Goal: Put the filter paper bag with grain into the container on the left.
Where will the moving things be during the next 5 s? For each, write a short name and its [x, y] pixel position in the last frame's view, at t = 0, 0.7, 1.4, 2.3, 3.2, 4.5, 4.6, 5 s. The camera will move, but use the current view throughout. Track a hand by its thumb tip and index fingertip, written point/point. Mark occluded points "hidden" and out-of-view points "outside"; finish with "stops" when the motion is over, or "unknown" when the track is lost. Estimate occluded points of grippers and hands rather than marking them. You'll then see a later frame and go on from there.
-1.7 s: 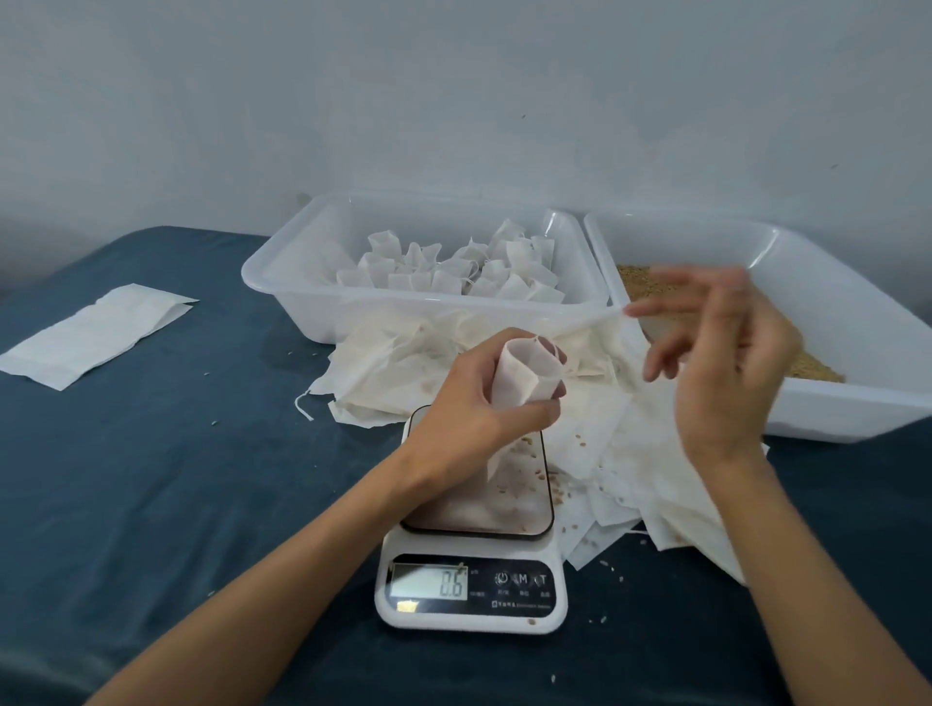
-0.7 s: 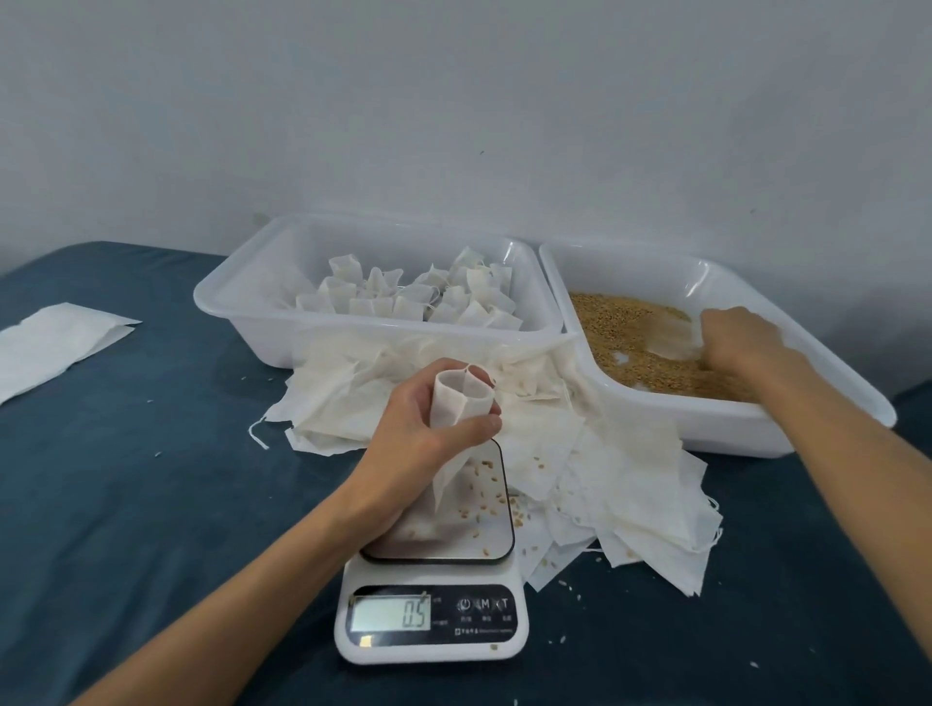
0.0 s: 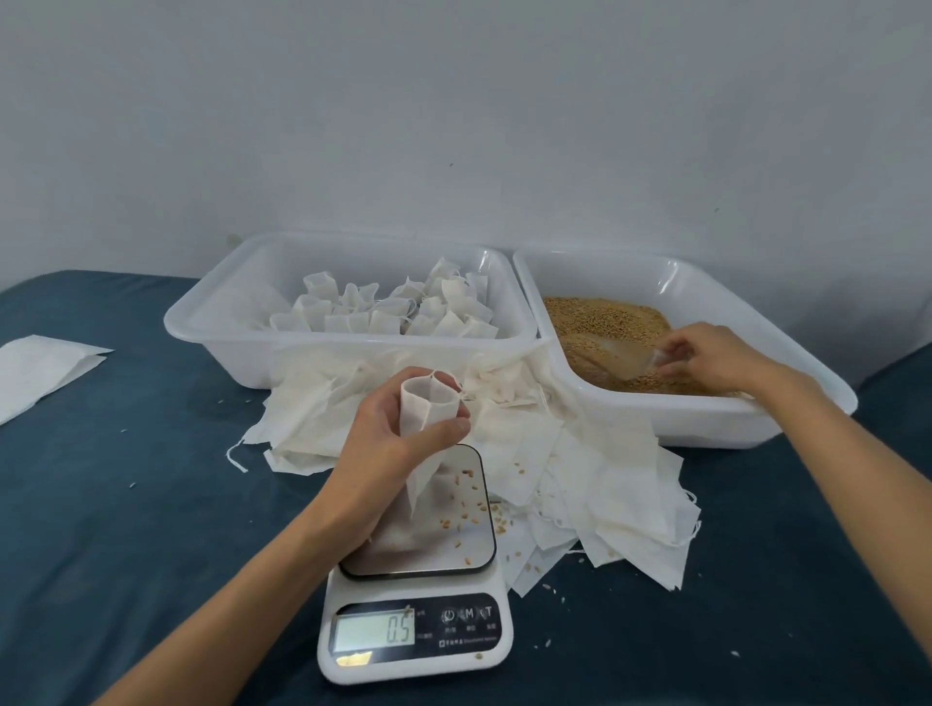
white filter paper bag: [427, 421] [432, 427] [444, 430] [440, 431] stops
clear plastic scoop: [615, 357] [532, 351] [531, 362] [520, 366] stops
left hand: [467, 423]/[456, 401] [473, 429]/[464, 402] [483, 443]/[468, 425] [482, 441]/[473, 412] [487, 445]/[475, 413] [487, 446]/[463, 397] [488, 444]/[464, 401] [492, 443]/[466, 392]
right hand: [661, 378]/[655, 366] [592, 351]/[568, 331] [600, 344]/[565, 318] [600, 338]/[563, 311] stops

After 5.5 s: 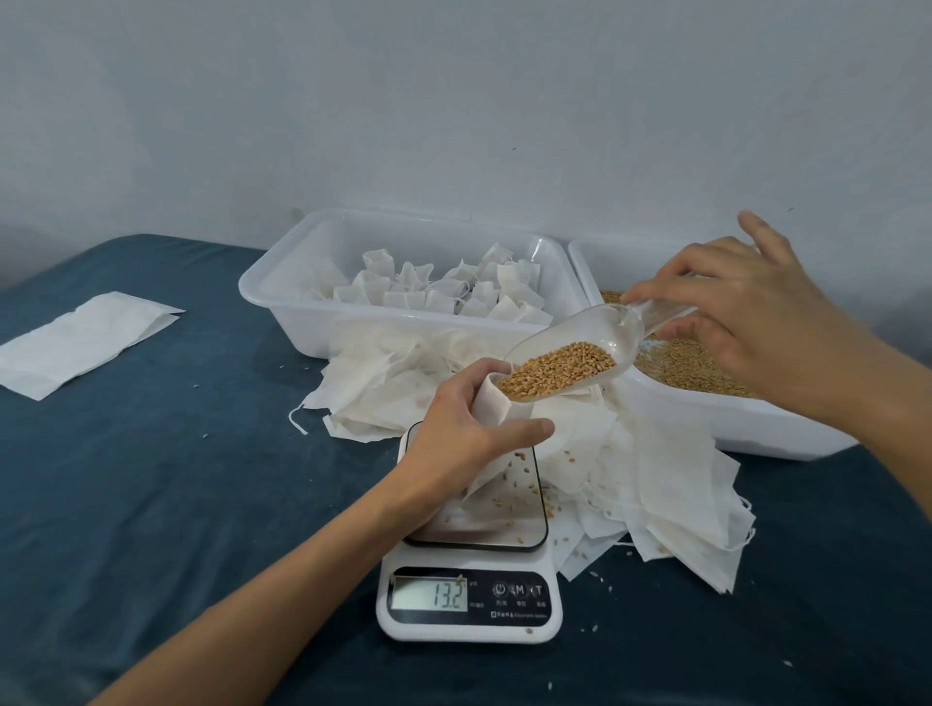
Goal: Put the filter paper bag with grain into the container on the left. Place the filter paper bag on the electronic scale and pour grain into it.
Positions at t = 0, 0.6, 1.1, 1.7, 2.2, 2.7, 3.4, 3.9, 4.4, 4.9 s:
white filter paper bag: [498, 412] [498, 413] [497, 413] [497, 413] [497, 413] [498, 413] [501, 411] [499, 410] [498, 414] [484, 258]
clear plastic scoop: [581, 355] [581, 357] [580, 357] [580, 356] [580, 356] [582, 355] [605, 351] [674, 360] [675, 373] [675, 373]
left hand: [561, 425]/[534, 373] [563, 426]/[538, 370] [558, 424]/[538, 377] [557, 424]/[534, 378] [556, 425]/[535, 379] [553, 424]/[533, 375] [550, 424]/[526, 388] [543, 417]/[524, 380] [530, 407]/[526, 384] [492, 229]/[492, 229]
right hand: [675, 328]/[636, 298] [674, 330]/[636, 298] [675, 330]/[636, 299] [674, 331]/[635, 299] [675, 328]/[634, 298] [679, 327]/[639, 298] [665, 365]/[648, 344] [725, 385]/[738, 376] [647, 311]/[643, 317] [619, 326]/[601, 329]

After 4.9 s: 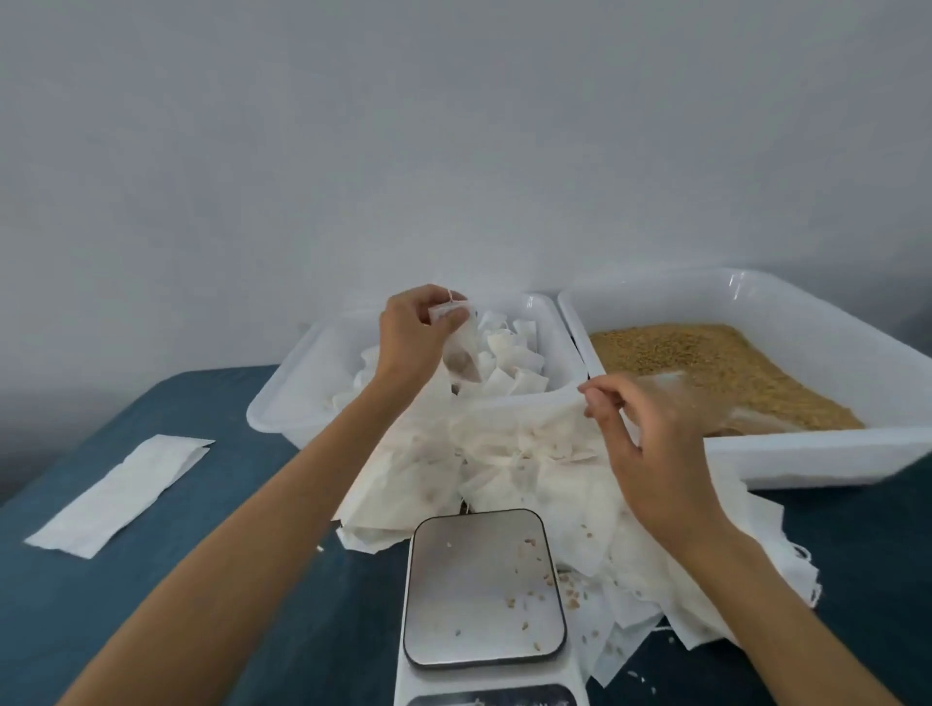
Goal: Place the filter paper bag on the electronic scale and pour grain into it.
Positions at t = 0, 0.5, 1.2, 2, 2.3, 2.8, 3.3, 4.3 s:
white filter paper bag: [459, 344] [468, 362] [463, 370] stops
white filter paper bag: hidden hidden hidden [500, 447] [510, 475] [529, 462] [510, 463] [504, 449]
left hand: [461, 315]/[461, 315] [468, 362]/[461, 347] [568, 483]/[589, 463] [450, 430]/[456, 443] [467, 444]/[451, 428] [540, 483]/[533, 500] [510, 467]/[516, 490] [487, 452]/[474, 435]
right hand: [593, 391]/[580, 395] [624, 370]/[599, 377] [662, 354]/[630, 357] [525, 468]/[515, 462] [523, 467]/[520, 459] [529, 461]/[562, 466] [528, 466]/[517, 460] [531, 448]/[536, 466]

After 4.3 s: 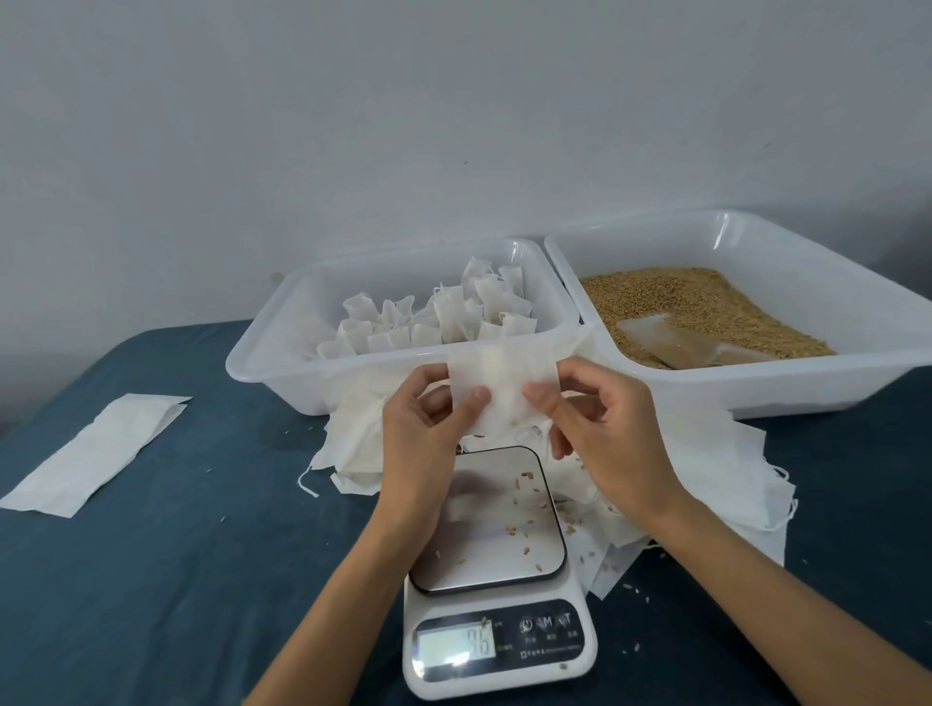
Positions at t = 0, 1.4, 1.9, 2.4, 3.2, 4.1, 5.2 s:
white filter paper bag: [502, 384] [512, 422] [493, 442] [487, 441] [482, 437] [468, 434] [488, 448]
clear plastic scoop: [677, 344] [677, 344] [677, 344] [673, 336] [677, 335] [671, 305] [576, 367]
left hand: [484, 389]/[470, 373] [519, 444]/[538, 389] [541, 444]/[520, 413] [538, 443]/[518, 411] [534, 439]/[512, 409] [520, 440]/[501, 411] [542, 457]/[517, 406]
right hand: [531, 380]/[536, 398] [548, 373]/[528, 411] [686, 315]/[697, 295] [720, 358]/[731, 349] [764, 349]/[729, 332] [745, 330]/[724, 302] [645, 340]/[600, 325]

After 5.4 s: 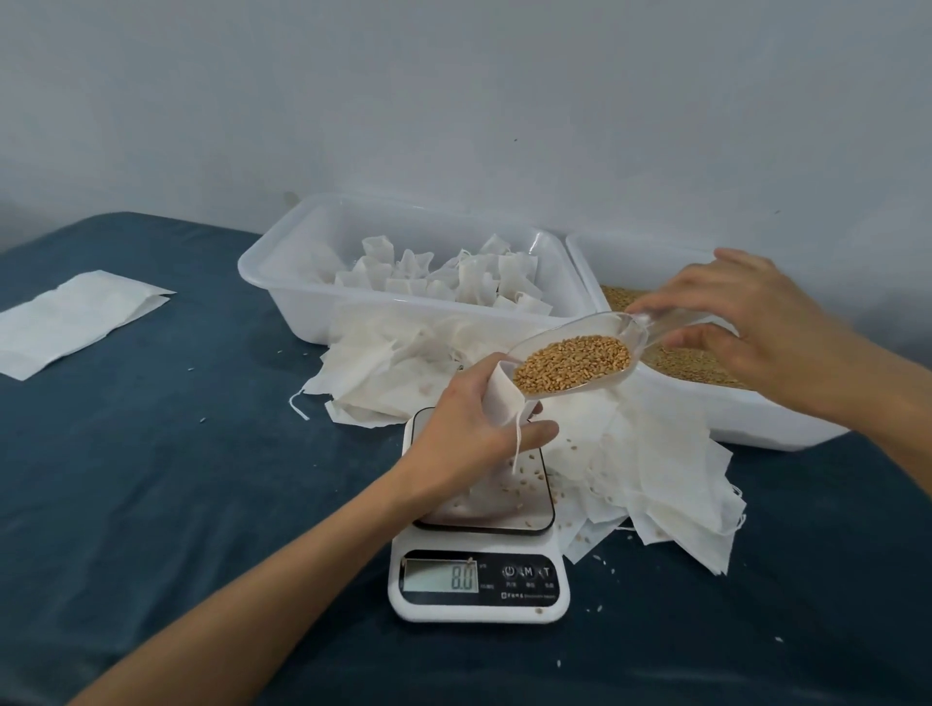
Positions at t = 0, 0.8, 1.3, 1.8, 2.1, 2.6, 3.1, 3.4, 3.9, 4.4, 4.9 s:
left hand: [556, 427]/[538, 377] [556, 423]/[535, 371] [555, 423]/[531, 371] [551, 424]/[533, 369] [547, 424]/[534, 363] [547, 421]/[536, 359] stops

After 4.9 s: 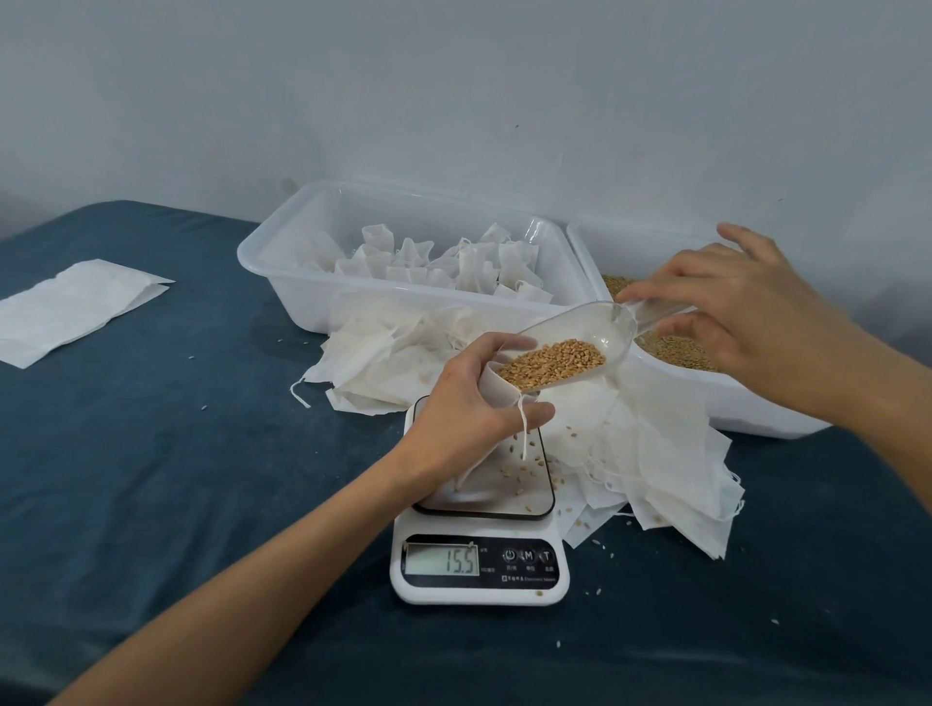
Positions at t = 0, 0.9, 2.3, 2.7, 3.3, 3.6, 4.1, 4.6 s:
white filter paper bag: [501, 396] [502, 397] [500, 397] [499, 396] [498, 403] [501, 400] [504, 405] [481, 345]
clear plastic scoop: [572, 349] [573, 350] [573, 350] [572, 351] [637, 295] [675, 320] [677, 330] [679, 340]
left hand: [550, 411]/[540, 344] [550, 415]/[543, 350] [553, 410]/[541, 344] [553, 406]/[540, 343] [546, 406]/[539, 345] [546, 404]/[542, 349] [505, 414]/[538, 365] [491, 309]/[509, 286]
right hand: [676, 327]/[631, 301] [671, 325]/[632, 300] [675, 325]/[633, 305] [669, 331]/[629, 310] [689, 322]/[677, 301] [715, 345]/[728, 347] [623, 294]/[623, 308] [576, 326]/[575, 350]

